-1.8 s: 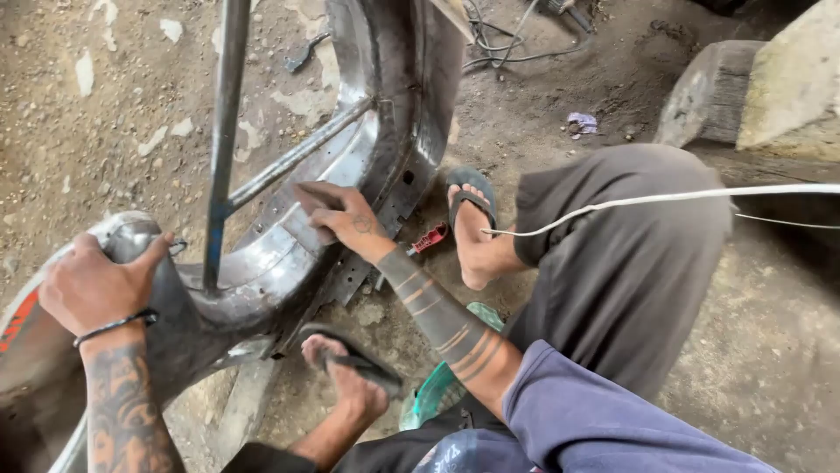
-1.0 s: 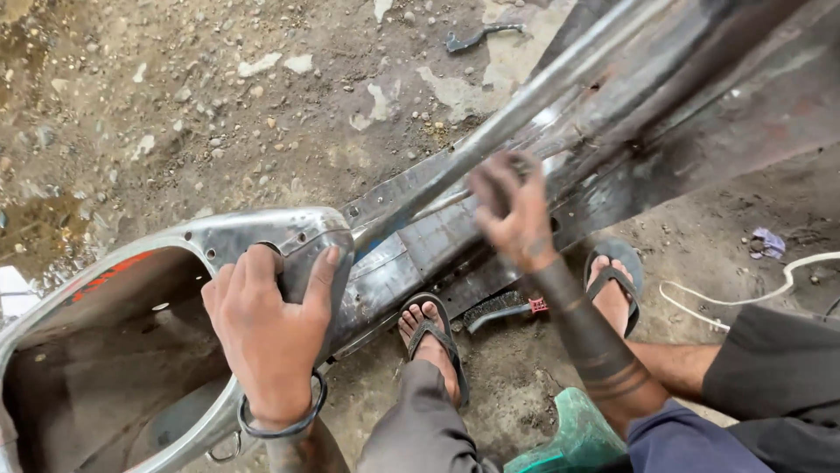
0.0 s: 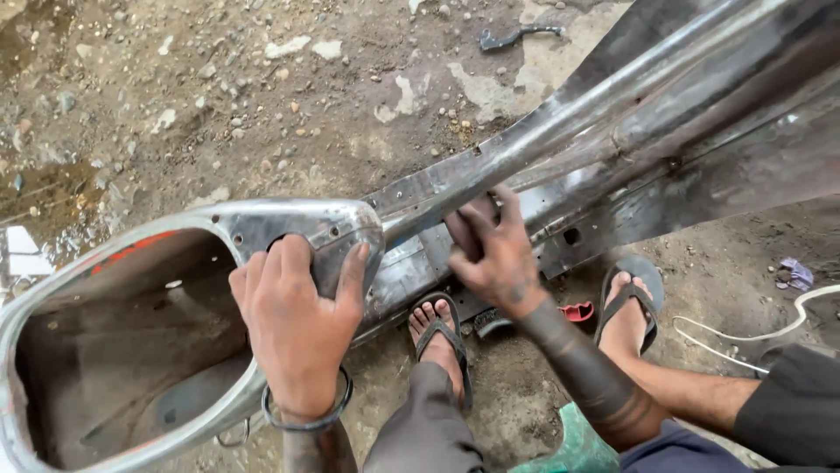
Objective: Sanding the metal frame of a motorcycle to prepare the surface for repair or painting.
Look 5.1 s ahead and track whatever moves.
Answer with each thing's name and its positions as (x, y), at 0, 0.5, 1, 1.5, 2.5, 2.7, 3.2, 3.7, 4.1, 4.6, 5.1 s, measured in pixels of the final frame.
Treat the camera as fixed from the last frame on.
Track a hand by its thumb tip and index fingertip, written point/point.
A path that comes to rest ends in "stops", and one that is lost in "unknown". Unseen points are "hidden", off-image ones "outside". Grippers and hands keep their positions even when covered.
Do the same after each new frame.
brown folded sandpaper: (470, 223) (478, 218) (477, 216) (475, 208) (491, 217) (477, 207) (491, 200) (593, 156) (554, 176) (592, 148) (534, 234)
right hand: (456, 253)/(463, 207) (466, 255)/(461, 207) (454, 254)/(459, 207) (448, 244)/(454, 213) (479, 254)/(473, 215) (455, 232)/(459, 220) (479, 235)/(472, 201) (570, 176)/(582, 146) (545, 196)/(549, 159) (566, 172)/(570, 141) (530, 263)/(520, 227)

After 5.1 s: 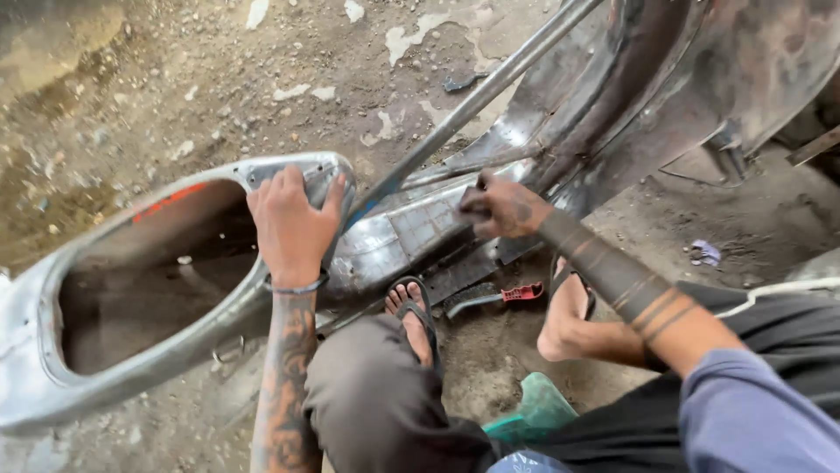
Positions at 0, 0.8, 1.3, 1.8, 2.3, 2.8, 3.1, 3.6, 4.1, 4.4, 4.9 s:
brown folded sandpaper: (474, 204) outside outside outside (477, 77) (523, 16) (467, 99) (495, 45) (492, 40) (496, 27) (486, 72)
left hand: (343, 179)/(308, 197) (339, 178)/(310, 184) (338, 177)/(308, 184) (344, 180)/(308, 184) (367, 163)/(344, 142) (356, 158)/(334, 163) (356, 156)/(334, 165) (353, 153)/(334, 163) (351, 155)/(333, 152) stops
right hand: (472, 226)/(464, 199) outside outside (530, 48)/(533, 6) (484, 108)/(474, 72) (507, 73)/(489, 33) (471, 127)/(454, 99) (462, 102)/(462, 82) (481, 68)/(480, 64) (489, 66)/(470, 51) (504, 93)/(470, 75)

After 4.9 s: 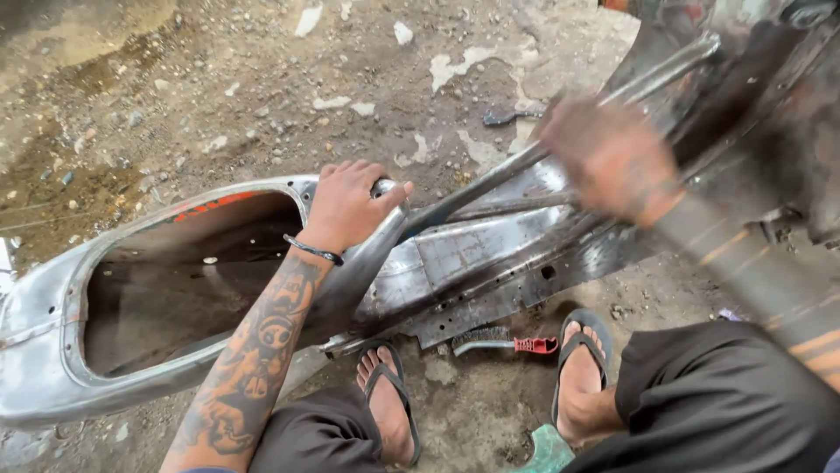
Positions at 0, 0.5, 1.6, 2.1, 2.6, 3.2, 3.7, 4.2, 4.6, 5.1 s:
brown folded sandpaper: (562, 122) (514, 170) (515, 173) (548, 126) (595, 85) (522, 154) (599, 86) (560, 125) (550, 135) (579, 96)
left hand: (410, 185)/(384, 177) (411, 182)/(390, 174) (414, 182)/(390, 185) (413, 183)/(390, 184) (410, 182)/(388, 176) (413, 183)/(388, 182) (414, 181)/(389, 178) (492, 191)/(467, 172) (488, 187)/(475, 171) (484, 193)/(476, 179)
right hand: (576, 145)/(545, 123) (539, 187)/(505, 168) (540, 188)/(514, 179) (558, 152)/(529, 138) (579, 118)/(562, 101) (522, 164)/(520, 172) (608, 104)/(573, 102) (571, 140)/(580, 154) (562, 147)/(535, 141) (572, 131)/(558, 115)

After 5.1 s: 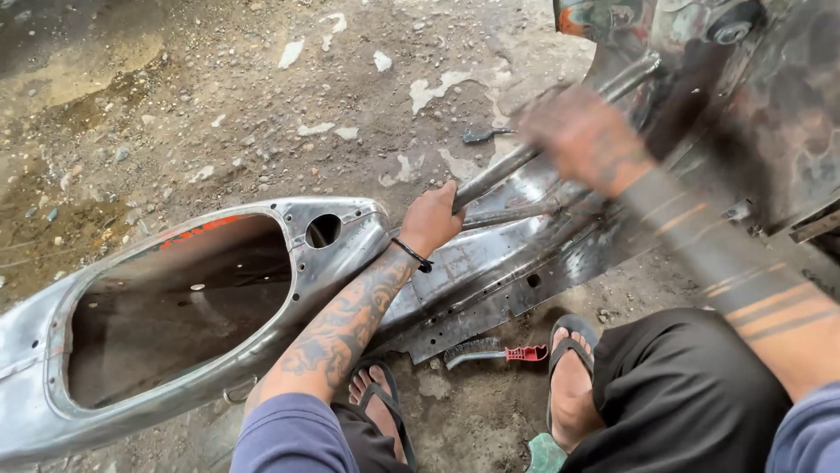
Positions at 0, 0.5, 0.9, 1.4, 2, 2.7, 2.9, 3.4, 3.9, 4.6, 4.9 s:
brown folded sandpaper: (541, 113) (575, 96) (547, 131) (543, 126) (544, 131) (536, 114) (533, 123) (567, 91) (508, 162) (555, 109) (568, 87)
right hand: (538, 145)/(524, 131) (579, 129)/(552, 117) (591, 140)/(560, 145) (585, 150)/(543, 147) (585, 147)/(577, 162) (538, 137)/(516, 138) (521, 144)/(501, 149) (551, 116)/(547, 108) (512, 162)/(502, 167) (600, 142)/(577, 154) (572, 132)/(553, 118)

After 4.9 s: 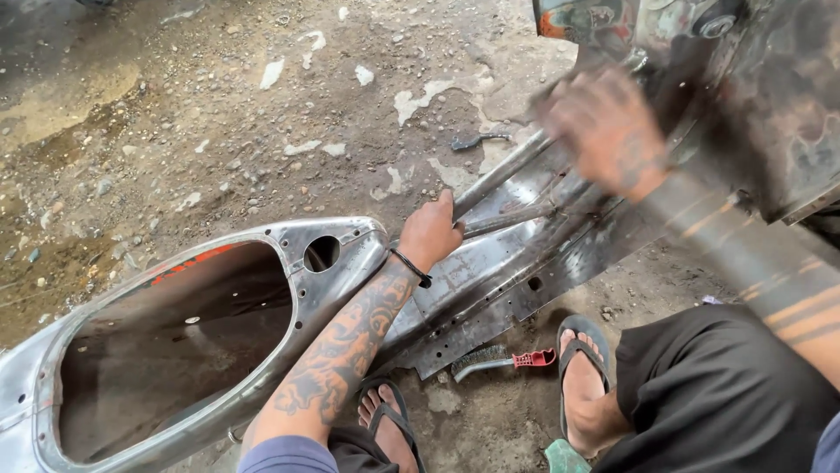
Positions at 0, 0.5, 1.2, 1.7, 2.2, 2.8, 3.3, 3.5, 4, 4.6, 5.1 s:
brown folded sandpaper: (556, 97) (501, 182) (505, 160) (509, 148) (572, 94) (494, 184) (532, 117) (519, 148) (508, 143) (535, 121) (492, 169)
left hand: (461, 223)/(449, 212) (461, 223)/(448, 213) (458, 222)/(449, 213) (458, 223)/(450, 214) (460, 223)/(451, 210) (455, 224)/(450, 213) (461, 221)/(451, 200) (462, 221)/(450, 194) (460, 222)/(447, 199) (450, 221)/(448, 210) (456, 221)/(448, 207)
right hand: (564, 140)/(543, 129) (528, 187)/(493, 187) (551, 173)/(535, 188) (528, 173)/(515, 171) (566, 122)/(553, 112) (529, 193)/(490, 195) (541, 144)/(512, 137) (562, 160)/(527, 155) (517, 181)/(493, 174) (540, 155)/(515, 150) (503, 179)/(487, 183)

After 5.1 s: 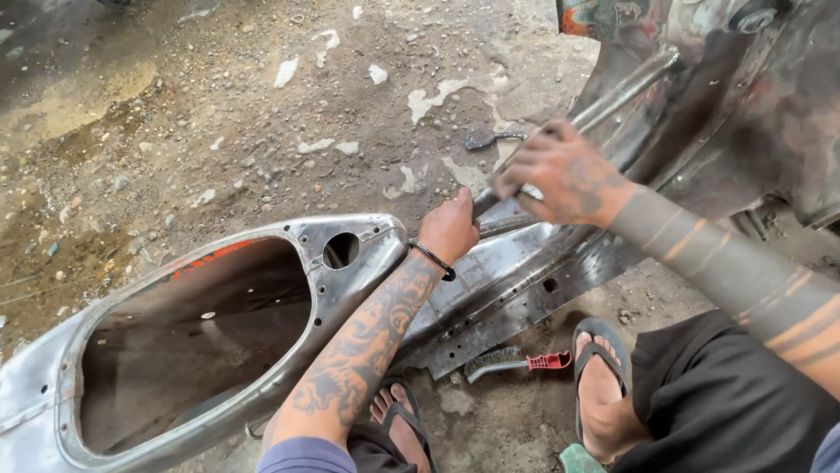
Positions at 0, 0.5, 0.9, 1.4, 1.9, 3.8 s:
brown folded sandpaper: (514, 168) (533, 157) (539, 153) (587, 110) (572, 120) hidden
right hand: (526, 178)/(509, 182) (528, 177)/(516, 172) (546, 165)/(525, 165) (579, 124)/(565, 123) (590, 139)/(568, 142) unknown

